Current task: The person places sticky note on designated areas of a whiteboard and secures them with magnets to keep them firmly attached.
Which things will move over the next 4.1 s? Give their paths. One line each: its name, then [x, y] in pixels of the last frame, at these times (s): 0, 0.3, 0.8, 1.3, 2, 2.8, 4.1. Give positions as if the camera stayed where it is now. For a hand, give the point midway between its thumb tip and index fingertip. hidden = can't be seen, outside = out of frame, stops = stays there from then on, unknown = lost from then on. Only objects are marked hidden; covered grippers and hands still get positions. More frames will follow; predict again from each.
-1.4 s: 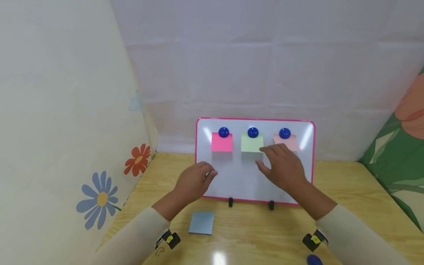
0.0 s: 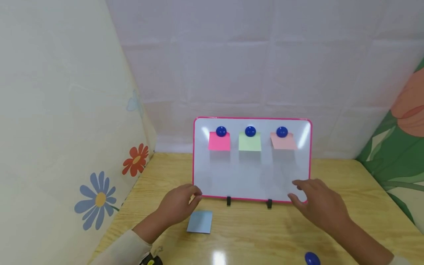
left hand: [195, 198] [192, 202] [187, 210] [185, 212] stops
right hand: [284, 192] [286, 199] [290, 211] [289, 220] [293, 246] [299, 262] [301, 264]

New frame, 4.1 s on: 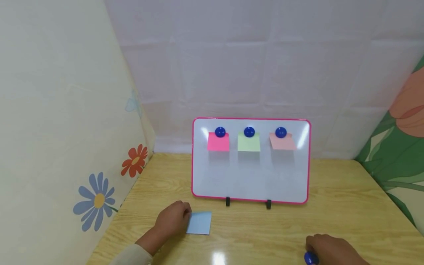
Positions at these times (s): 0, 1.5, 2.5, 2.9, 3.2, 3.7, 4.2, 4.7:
light blue sticky note: [199, 223] [223, 200] [229, 180] [229, 177] [229, 175] stops
round blue magnet: [311, 258] [292, 214] [261, 184] [253, 178] [247, 174] [238, 169] [233, 166] [229, 163]
left hand: [183, 215] [205, 190] [212, 172] [211, 169] [212, 167] stops
right hand: outside [283, 216] [254, 186] [246, 179] [240, 175] [230, 170] [226, 166] [222, 163]

